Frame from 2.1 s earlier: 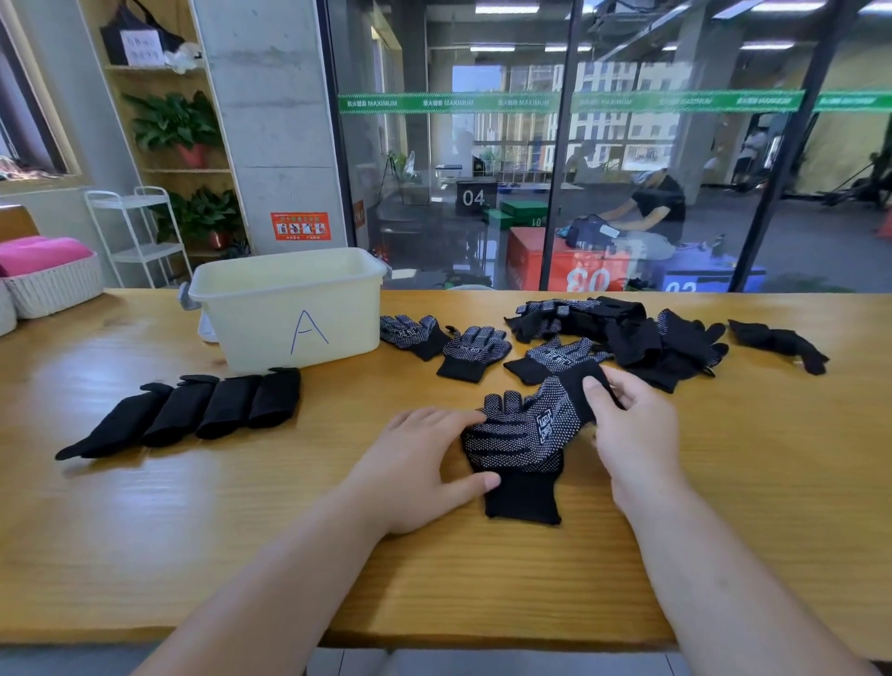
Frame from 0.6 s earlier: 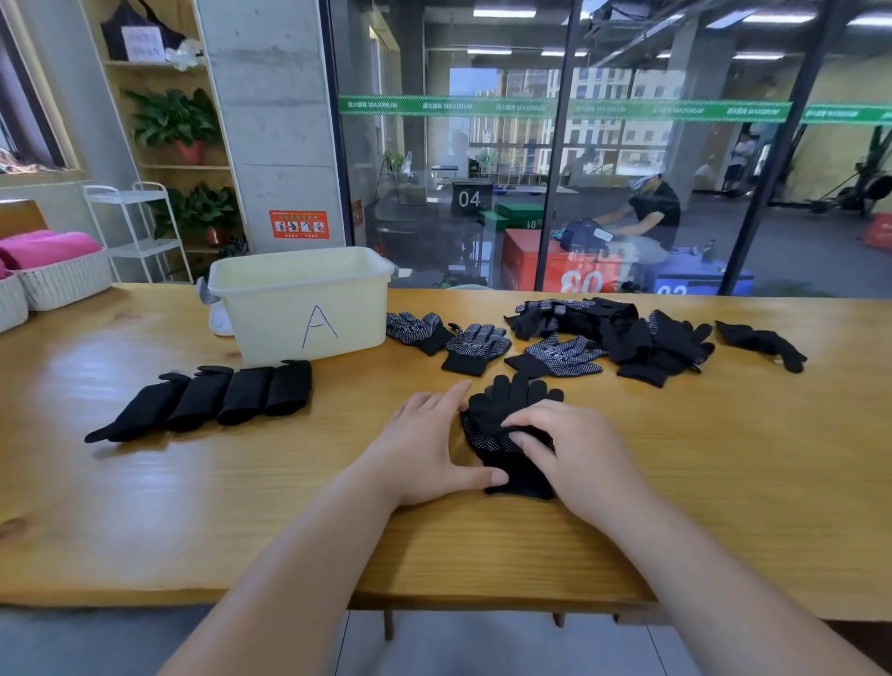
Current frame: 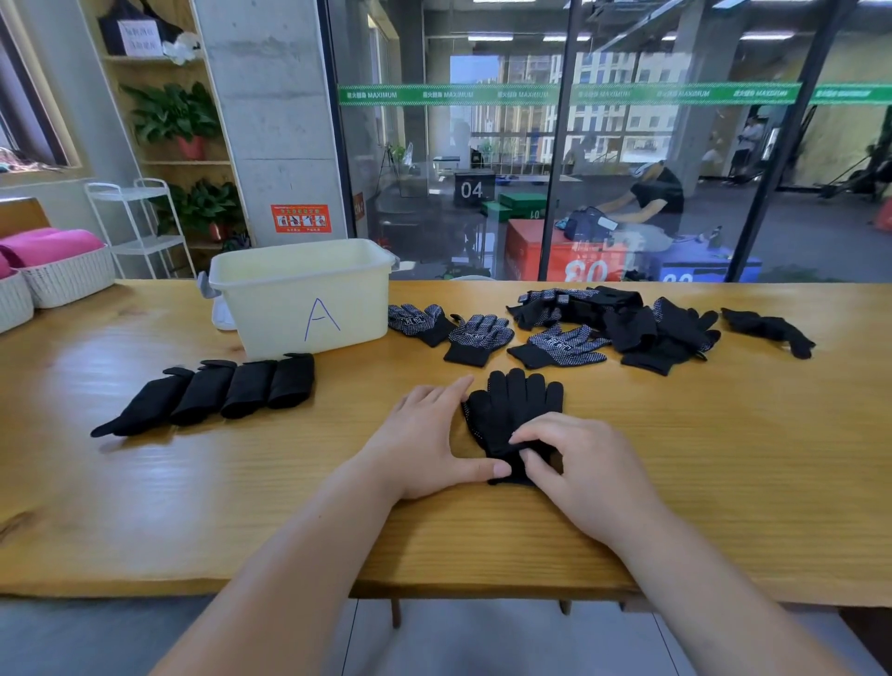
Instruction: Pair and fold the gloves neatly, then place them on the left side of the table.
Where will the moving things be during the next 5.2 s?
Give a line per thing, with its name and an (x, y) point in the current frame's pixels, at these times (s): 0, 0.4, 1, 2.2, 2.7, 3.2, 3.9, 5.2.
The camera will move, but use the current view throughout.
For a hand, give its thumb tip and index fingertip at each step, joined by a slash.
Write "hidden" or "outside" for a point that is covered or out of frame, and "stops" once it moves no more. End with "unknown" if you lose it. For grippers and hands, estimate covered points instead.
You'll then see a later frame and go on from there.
black dotted glove: (513, 415) (516, 423) (513, 425) (511, 428) (508, 429) (514, 452) (485, 458) (485, 428)
black dotted glove: (511, 470) hidden hidden hidden hidden hidden hidden (482, 442)
left hand: (510, 466)/(472, 370) (508, 471)/(489, 399) (501, 483)/(491, 426) (499, 454)/(470, 418) (488, 433)/(454, 390) (439, 394)/(431, 367) (425, 388)/(424, 374) (470, 458)/(463, 435)
right hand: (527, 449)/(512, 441) (539, 428)/(520, 430) (522, 470)/(520, 457) (521, 454)/(516, 422) (515, 415)/(527, 379) (467, 406)/(489, 374) (436, 398)/(460, 370) (501, 467)/(506, 450)

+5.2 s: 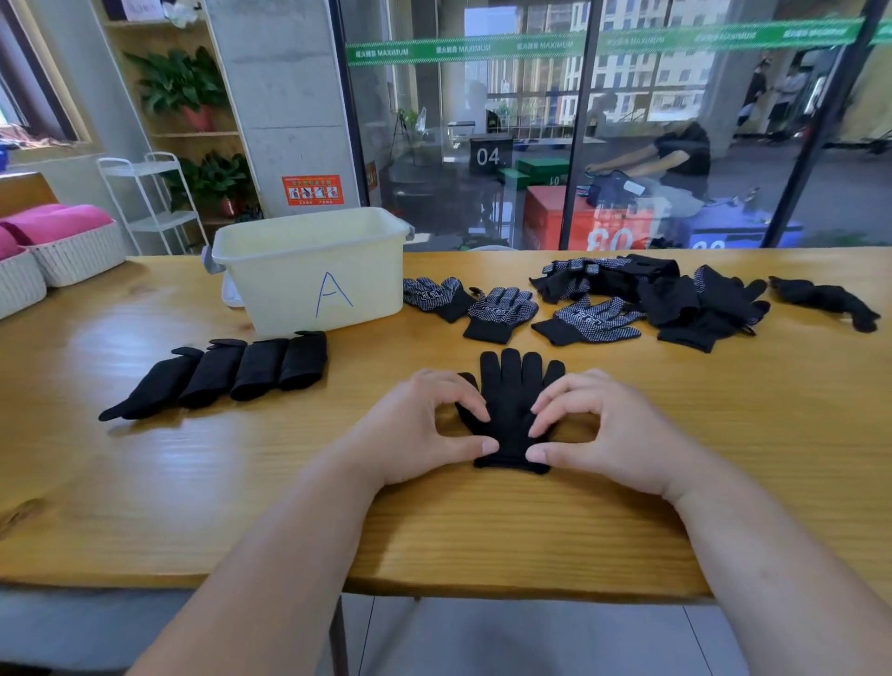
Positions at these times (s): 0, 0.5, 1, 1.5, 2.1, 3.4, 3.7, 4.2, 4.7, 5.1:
black dotted glove: (511, 432) (512, 419) (510, 411) (512, 413) (509, 413) (510, 410) (504, 407) (506, 404) (524, 403) (519, 402)
left hand: (495, 445)/(486, 419) (508, 440)/(493, 427) (490, 425)/(489, 419) (492, 414)/(484, 374) (488, 413)/(494, 410) (482, 396)/(491, 394) (487, 418)/(492, 383) (480, 387)/(480, 376) (518, 428)/(519, 379) (514, 432)/(511, 374)
right hand: (530, 456)/(535, 437) (525, 455)/(531, 440) (527, 449)/(534, 425) (530, 412)/(531, 367) (533, 407)/(523, 406) (543, 405)/(525, 404) (525, 425)/(524, 397) (541, 396)/(541, 374) (556, 401)/(541, 390) (550, 400)/(523, 373)

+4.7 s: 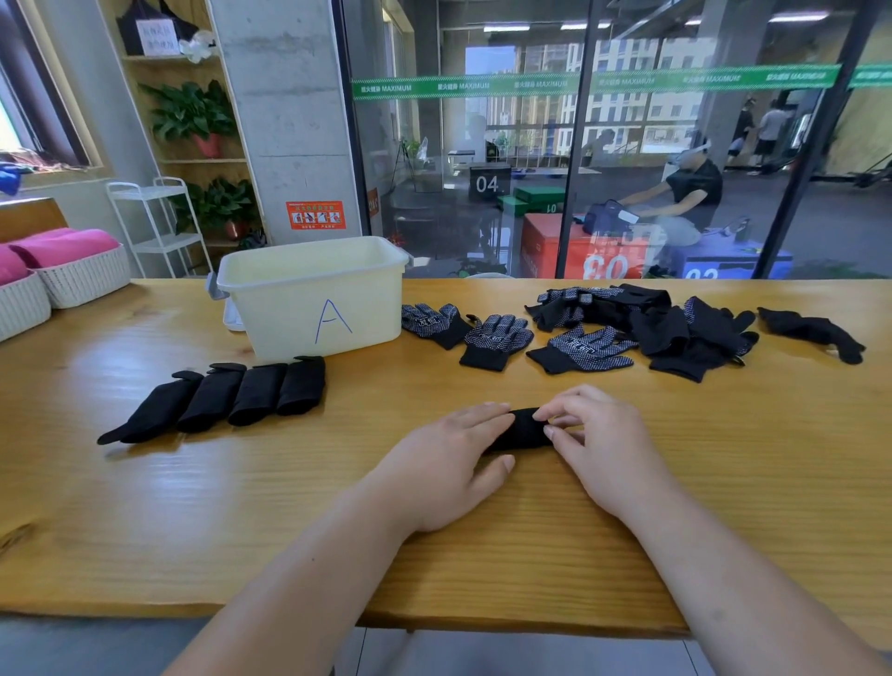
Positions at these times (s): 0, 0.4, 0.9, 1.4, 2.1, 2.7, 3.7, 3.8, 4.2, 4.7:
black dotted glove: (519, 431) (513, 429) (459, 418) (377, 383) (353, 371) (342, 375) stops
black dotted glove: (519, 431) (513, 429) (459, 418) (377, 383) (353, 371) (342, 375) stops
black dotted glove: (581, 351) (581, 351) (581, 351) (581, 351) (581, 351) (581, 351) (581, 351) (575, 357) (567, 371) (559, 374)
black dotted glove: hidden hidden hidden hidden hidden (662, 325) (662, 325) (662, 325) (662, 325) (650, 340)
left hand: (511, 457)/(513, 407) (508, 461)/(505, 403) (417, 397)/(428, 385) (330, 381)/(315, 360) (345, 372)/(333, 346) (450, 393)/(439, 359) (523, 393)/(515, 359) (533, 388)/(527, 357) (561, 392)/(559, 375) (556, 390)/(549, 388)
right hand: (549, 430)/(535, 419) (543, 429)/(517, 401) (491, 430)/(461, 415) (386, 403)/(374, 378) (386, 390)/(377, 361) (528, 387)/(531, 356) (549, 393)/(542, 367) (559, 387)/(543, 375) (637, 379)/(661, 363) (603, 384)/(610, 390)

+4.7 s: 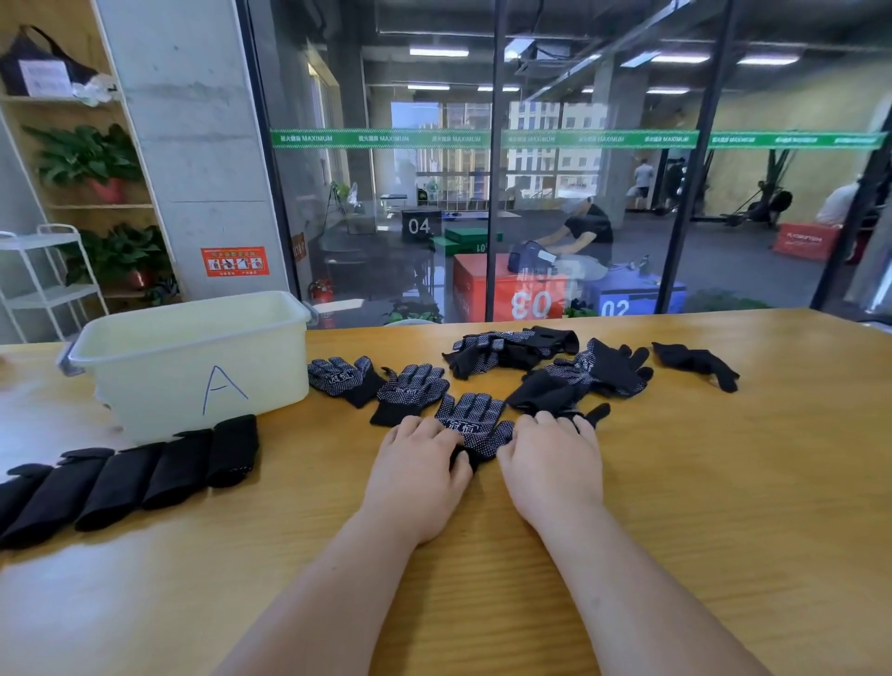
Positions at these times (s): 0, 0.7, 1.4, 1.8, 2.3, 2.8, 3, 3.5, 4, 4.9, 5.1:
black dotted glove: (472, 425) (464, 429) (454, 432) (446, 427) (421, 478) (390, 490) (383, 489) (375, 499) (371, 499) (360, 503) (360, 503)
black dotted glove: (571, 414) (533, 405) (524, 407) (497, 411) (482, 423) (475, 374) (445, 461) (455, 513) (460, 521) (442, 532) (439, 508)
black dotted glove: (548, 390) (539, 409) (528, 434) stops
left hand: (464, 447)/(460, 444) (455, 442)/(456, 447) (445, 439)/(447, 439) (446, 440)/(449, 439) (435, 492)/(430, 464) (408, 506)/(392, 478) (404, 495)/(382, 479) (391, 487)/(376, 487) (394, 500)/(382, 464) (387, 474)/(388, 453) (387, 470)/(387, 460)
right hand: (511, 436)/(520, 440) (551, 386)/(545, 374) (555, 390)/(549, 346) (531, 407)/(524, 367) (509, 400)/(519, 385) (498, 341)/(507, 327) (474, 483)/(463, 476) (462, 501)/(476, 510) (447, 502)/(438, 450) (441, 593)/(451, 554) (448, 564)/(452, 546)

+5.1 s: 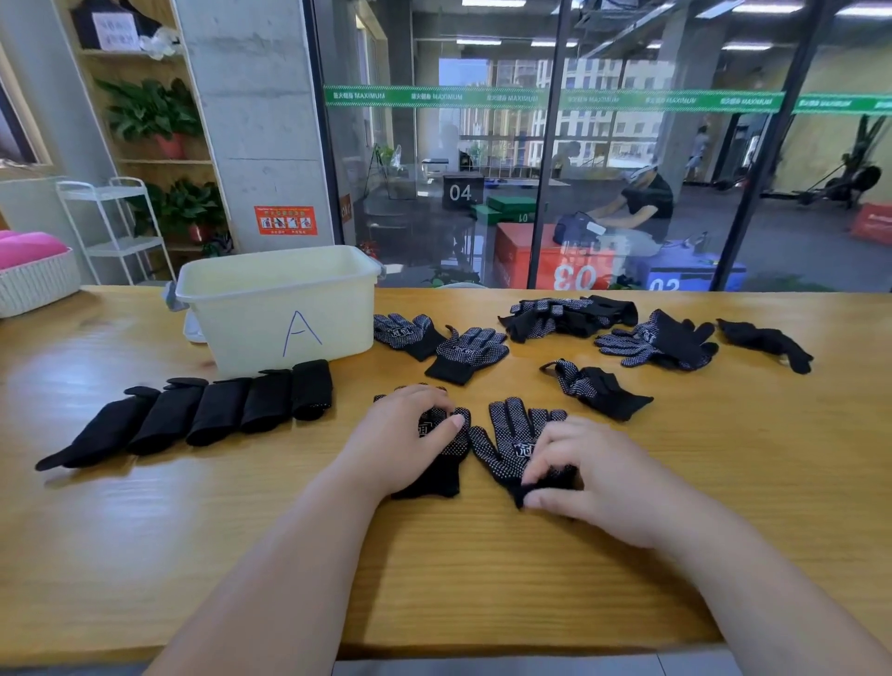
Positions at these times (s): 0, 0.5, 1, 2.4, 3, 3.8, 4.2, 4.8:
black dotted glove: (436, 443) (436, 443) (436, 443) (436, 443) (401, 468) (414, 443) (511, 435) (572, 422)
black dotted glove: (519, 450) (529, 379) (526, 440) (507, 506) stops
left hand: (458, 416)/(455, 408) (435, 392)/(439, 395) (437, 406)/(437, 399) (447, 434)/(419, 396) (393, 410)/(406, 405) (403, 414)/(405, 416) (493, 394)/(493, 397) (487, 478)/(472, 420)
right hand: (520, 502)/(523, 488) (543, 287)/(534, 299) (518, 460)/(524, 462) (462, 436)/(486, 400) (522, 450)/(496, 444) (512, 439)/(502, 430) (512, 436)/(508, 427) (656, 395)/(662, 392)

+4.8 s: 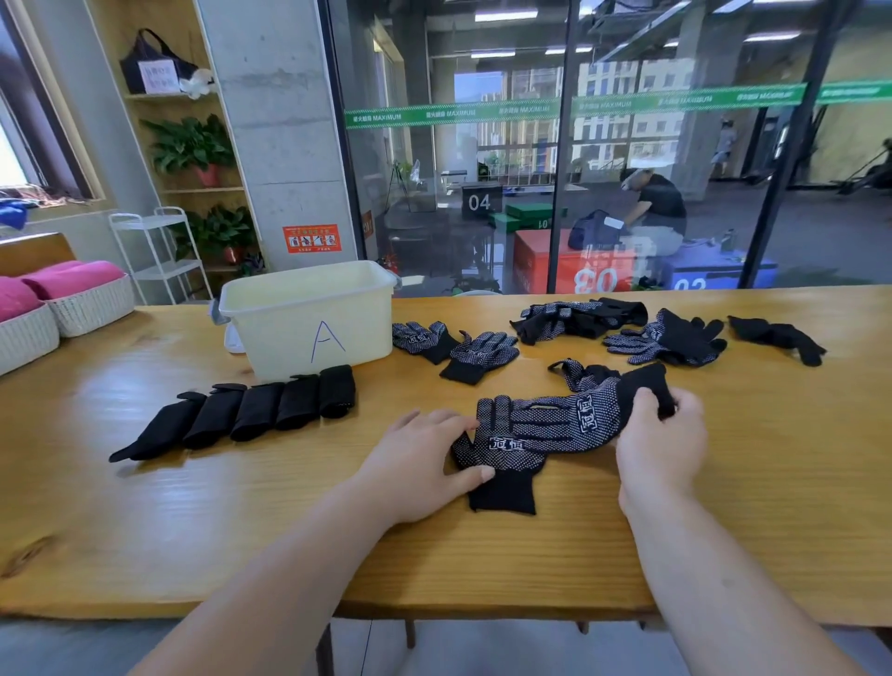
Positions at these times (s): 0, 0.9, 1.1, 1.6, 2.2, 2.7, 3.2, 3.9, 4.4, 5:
black dotted glove: (574, 415) (487, 385) (476, 324) (463, 414) (464, 426) (469, 444) (471, 444) (466, 446) (458, 449) (457, 444)
left hand: (493, 465)/(480, 415) (479, 476)/(465, 440) (477, 473)/(462, 439) (483, 477)/(457, 426) (487, 487)/(451, 396) (489, 489)/(449, 395) (489, 493)/(455, 423) (440, 413)/(431, 398) (426, 402)/(426, 397) (472, 460)/(456, 414)
right hand: (649, 387)/(656, 385) (521, 315)/(511, 309) (522, 306)/(510, 293) (507, 423)/(498, 417) (513, 449)/(502, 440) (512, 475)/(500, 463) (505, 470)/(503, 474) (452, 413)/(474, 384) (433, 425)/(460, 389) (490, 450)/(501, 402)

